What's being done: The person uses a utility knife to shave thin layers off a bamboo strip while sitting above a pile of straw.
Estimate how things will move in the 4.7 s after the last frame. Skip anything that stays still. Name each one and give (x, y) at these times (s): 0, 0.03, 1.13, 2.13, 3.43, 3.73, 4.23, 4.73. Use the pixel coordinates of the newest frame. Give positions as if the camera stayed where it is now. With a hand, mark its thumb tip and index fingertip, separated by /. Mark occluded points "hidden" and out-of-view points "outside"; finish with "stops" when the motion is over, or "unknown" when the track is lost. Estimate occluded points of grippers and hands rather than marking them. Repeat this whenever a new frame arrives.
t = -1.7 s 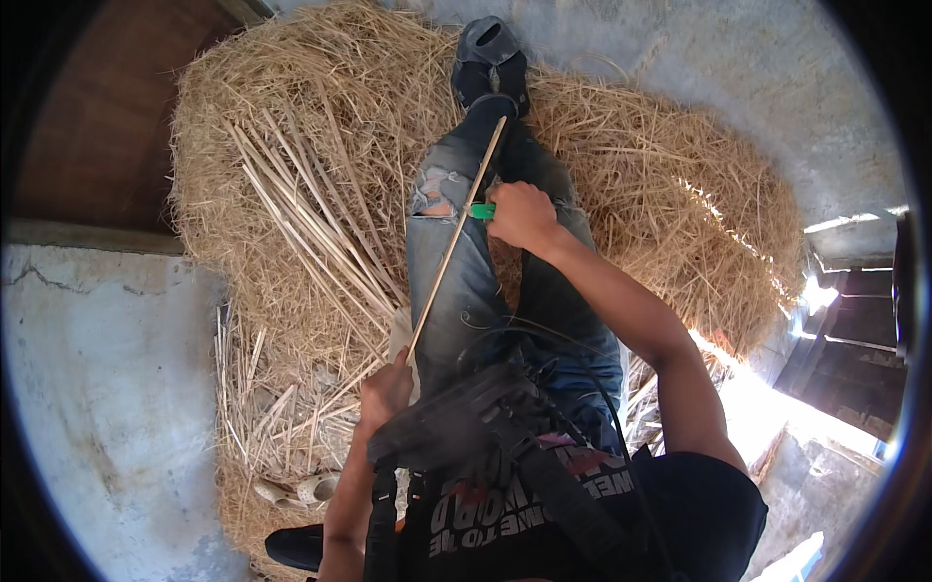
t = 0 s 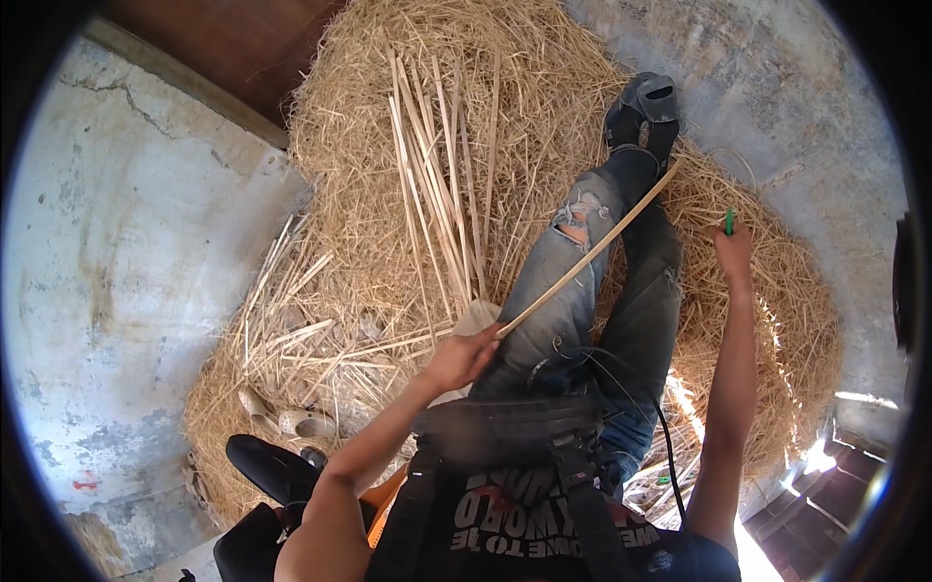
green utility knife: (730, 224) (728, 225) (682, 270) (626, 265) (785, 191) (769, 191) (768, 172) (780, 164)
thin bamboo strip: (588, 256) (587, 257) (611, 238) (641, 163) (713, 219) (713, 201) (707, 191) (698, 208)
left hand: (495, 346)/(498, 325) (494, 346)/(497, 326) (512, 347)/(525, 325) (528, 319)/(541, 279) (686, 259)/(691, 220) (718, 216)/(718, 194) (699, 209)/(701, 202) (691, 228)/(694, 207)
right hand: (711, 227)/(722, 240) (710, 228)/(721, 241) (660, 269)/(676, 285) (624, 272)/(631, 267) (774, 153)/(759, 151) (749, 163)/(734, 167) (758, 131)/(729, 147) (788, 121)/(754, 118)

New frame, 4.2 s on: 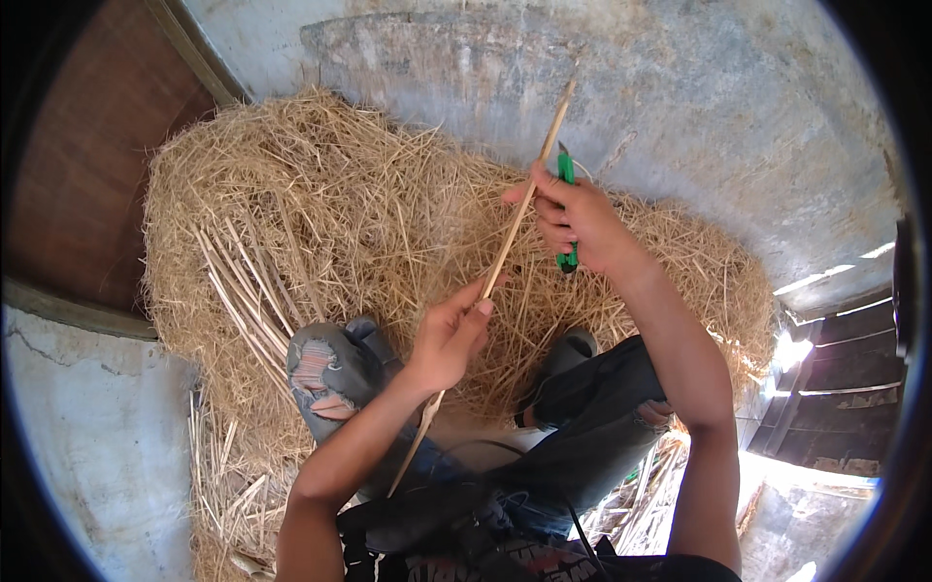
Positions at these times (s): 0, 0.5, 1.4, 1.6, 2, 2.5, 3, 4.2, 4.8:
green utility knife: (566, 207) (583, 184) (494, 234) (569, 158) (579, 190) (505, 221) (604, 175) (492, 257) (598, 176)
thin bamboo strip: (494, 274) (489, 298) (451, 305) (458, 334) (452, 335) (446, 320) (454, 331) (441, 316) (449, 330)
left hand: (489, 303)/(499, 279) (487, 325)/(492, 290) (451, 318)/(463, 303) (460, 344)/(473, 326) (453, 340)/(463, 317) (449, 331)/(459, 314) (453, 340)/(468, 325) (448, 332)/(443, 300) (456, 347)/(453, 316)
right hand: (537, 167)/(509, 202) (577, 126)/(534, 145) (512, 247)/(519, 243) (570, 187)/(578, 188) (564, 208)/(582, 216) (524, 233)/(532, 230) (581, 184)/(588, 165) (498, 262)/(512, 266) (585, 186)/(595, 197)

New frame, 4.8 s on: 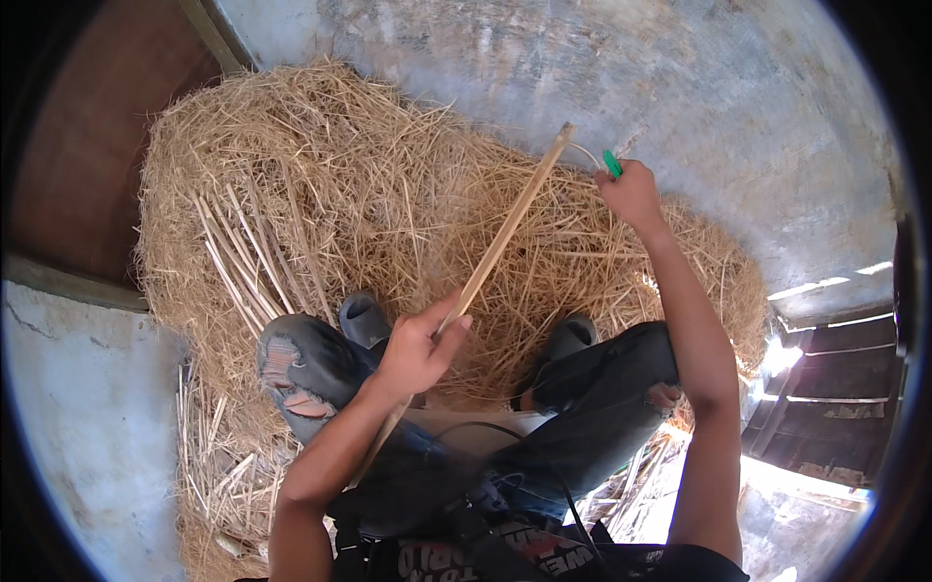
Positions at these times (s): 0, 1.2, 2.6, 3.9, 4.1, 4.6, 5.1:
green utility knife: (613, 164) (532, 209) (533, 200) (557, 201) (614, 164) (494, 236) (588, 148)
thin bamboo strip: (460, 306) (454, 296) (450, 291) (464, 298) (494, 295) (458, 272) (466, 296)
left hand: (466, 324)/(464, 292) (462, 309)/(456, 279) (460, 305)/(451, 270) (464, 305)/(484, 283) (474, 323)/(495, 298) (448, 291)/(466, 272) (459, 325)/(468, 298)
right hand: (600, 172)/(609, 185) (516, 208)/(526, 235) (495, 218)/(506, 227) (522, 177)/(524, 197) (590, 130)/(581, 149) (505, 258)/(519, 245) (597, 173)/(599, 175)

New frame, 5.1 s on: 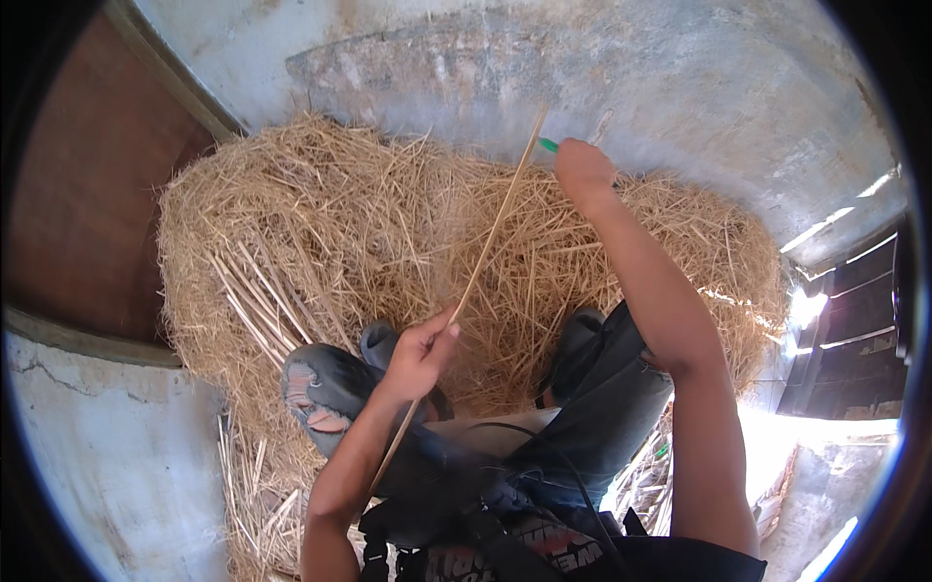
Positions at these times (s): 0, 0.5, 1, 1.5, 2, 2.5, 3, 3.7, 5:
green utility knife: (549, 145) (565, 169) (704, 171) (665, 444) (650, 425) (678, 419) (666, 432) (863, 299) (617, 132)
thin bamboo strip: (460, 306) (293, 292) (255, 340) hidden hidden hidden hidden hidden hidden
wide bamboo strip: hidden hidden hidden hidden hidden hidden hidden (843, 280) (517, 228)
left hand: (454, 331)/(461, 306) (301, 361)/(285, 336) (312, 398)/(287, 393) (304, 371)/(246, 320) outside (485, 529)/(364, 461) (307, 425)/(299, 421) (320, 415)/(296, 411) (483, 277)/(502, 272)
right hand: (563, 166)/(566, 169) (559, 193)/(576, 196) (673, 171)/(685, 191) (654, 445)/(662, 451) (636, 432)/(655, 427) (671, 423)/(688, 418) (666, 427)/(670, 424) (852, 276)/(861, 273) (592, 100)/(592, 101)

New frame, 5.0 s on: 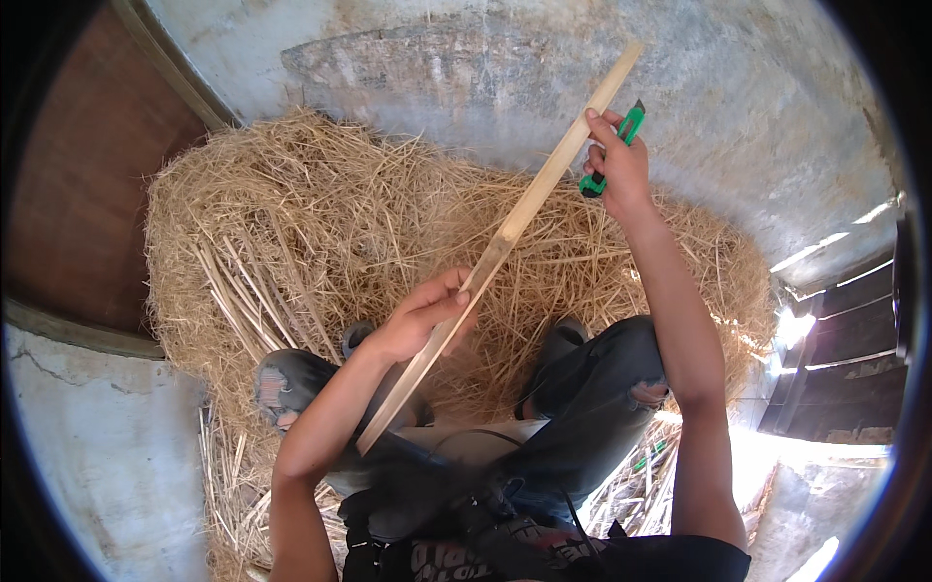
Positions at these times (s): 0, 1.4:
green utility knife: (615, 147) (503, 177)
wide bamboo strip: (504, 242) (421, 296)
left hand: (465, 292)/(486, 287) (408, 314)/(445, 297)
right hand: (591, 112)/(591, 113) (484, 142)/(472, 169)

